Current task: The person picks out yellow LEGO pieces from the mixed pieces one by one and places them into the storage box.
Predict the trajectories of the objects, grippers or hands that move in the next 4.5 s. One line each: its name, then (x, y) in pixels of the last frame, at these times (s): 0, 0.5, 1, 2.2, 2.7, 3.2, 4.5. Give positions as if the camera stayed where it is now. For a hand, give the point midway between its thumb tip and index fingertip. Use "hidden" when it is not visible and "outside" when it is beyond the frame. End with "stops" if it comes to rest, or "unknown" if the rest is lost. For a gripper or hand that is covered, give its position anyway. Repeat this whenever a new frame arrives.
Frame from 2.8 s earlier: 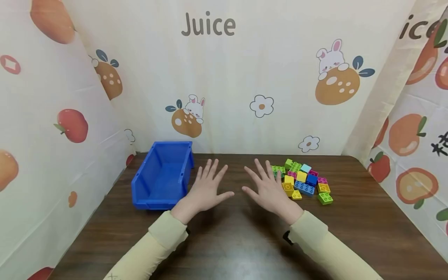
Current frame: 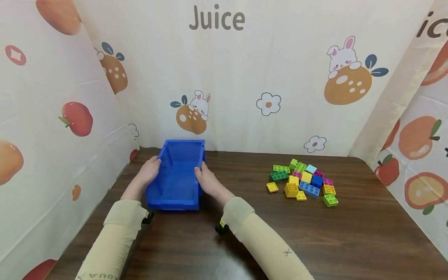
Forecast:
blue plastic storage bin: (178, 175) (185, 177) (194, 178) (217, 181) (225, 183) (233, 185) (237, 185)
left hand: (158, 157) (165, 159) (174, 161) (196, 163) (204, 164) (211, 165) (219, 164)
right hand: (196, 163) (204, 164) (212, 165) (236, 169) (244, 171) unknown

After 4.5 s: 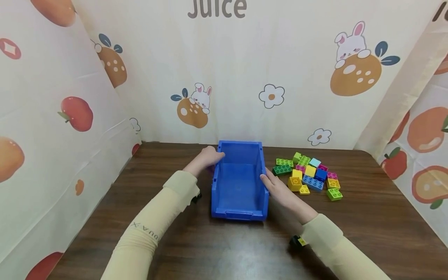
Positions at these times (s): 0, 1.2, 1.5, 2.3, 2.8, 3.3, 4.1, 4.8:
flat yellow square LEGO plate: (275, 181) (275, 181) (275, 181) (271, 181) (273, 181) (277, 170) (257, 160) (231, 178)
right hand: (261, 170) (270, 174) (272, 181) (271, 184) (272, 184) (275, 173) (252, 164) (228, 183)

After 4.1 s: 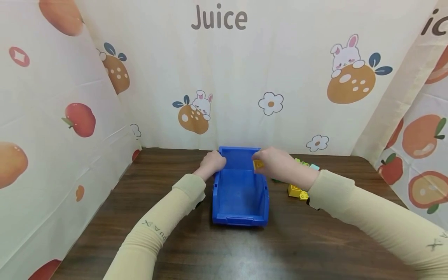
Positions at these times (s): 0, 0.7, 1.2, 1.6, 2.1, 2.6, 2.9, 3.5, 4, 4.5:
flat yellow square LEGO plate: (258, 164) (233, 183) (227, 191) (226, 198) stops
right hand: (253, 169) (229, 188) (223, 196) (223, 201) (223, 204) (223, 204) (223, 204) (224, 203) (232, 194) (251, 185)

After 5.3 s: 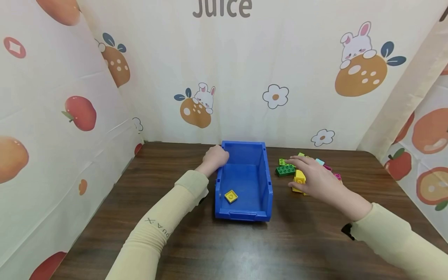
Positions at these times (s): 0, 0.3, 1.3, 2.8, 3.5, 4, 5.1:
yellow square LEGO brick: (298, 188) (298, 188) (297, 183) (296, 174) (284, 162) (264, 166) (245, 191)
right hand: (290, 175) (294, 181) (295, 184) (293, 176) (281, 165) (261, 167) (243, 195)

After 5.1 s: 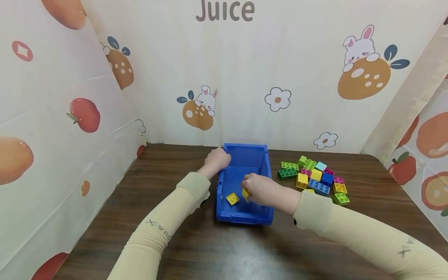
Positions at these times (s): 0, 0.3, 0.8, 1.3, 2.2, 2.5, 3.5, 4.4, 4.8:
right hand: (244, 197) (243, 200) (242, 199) (241, 200) (243, 188) (249, 182) (283, 174) (302, 181) (300, 179)

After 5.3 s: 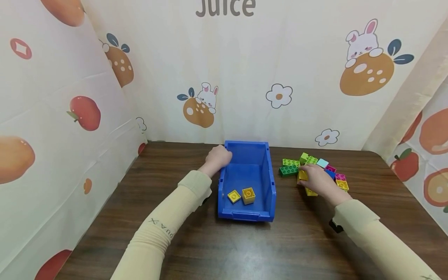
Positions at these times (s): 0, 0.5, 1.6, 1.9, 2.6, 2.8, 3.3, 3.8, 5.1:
yellow square LEGO brick: (302, 177) (302, 178) (300, 175) (297, 172) (282, 163) (277, 162) (261, 163) (252, 168) (249, 181)
right hand: (301, 177) (301, 178) (298, 174) (294, 172) (279, 164) (273, 164) (257, 165) (247, 170) (244, 183)

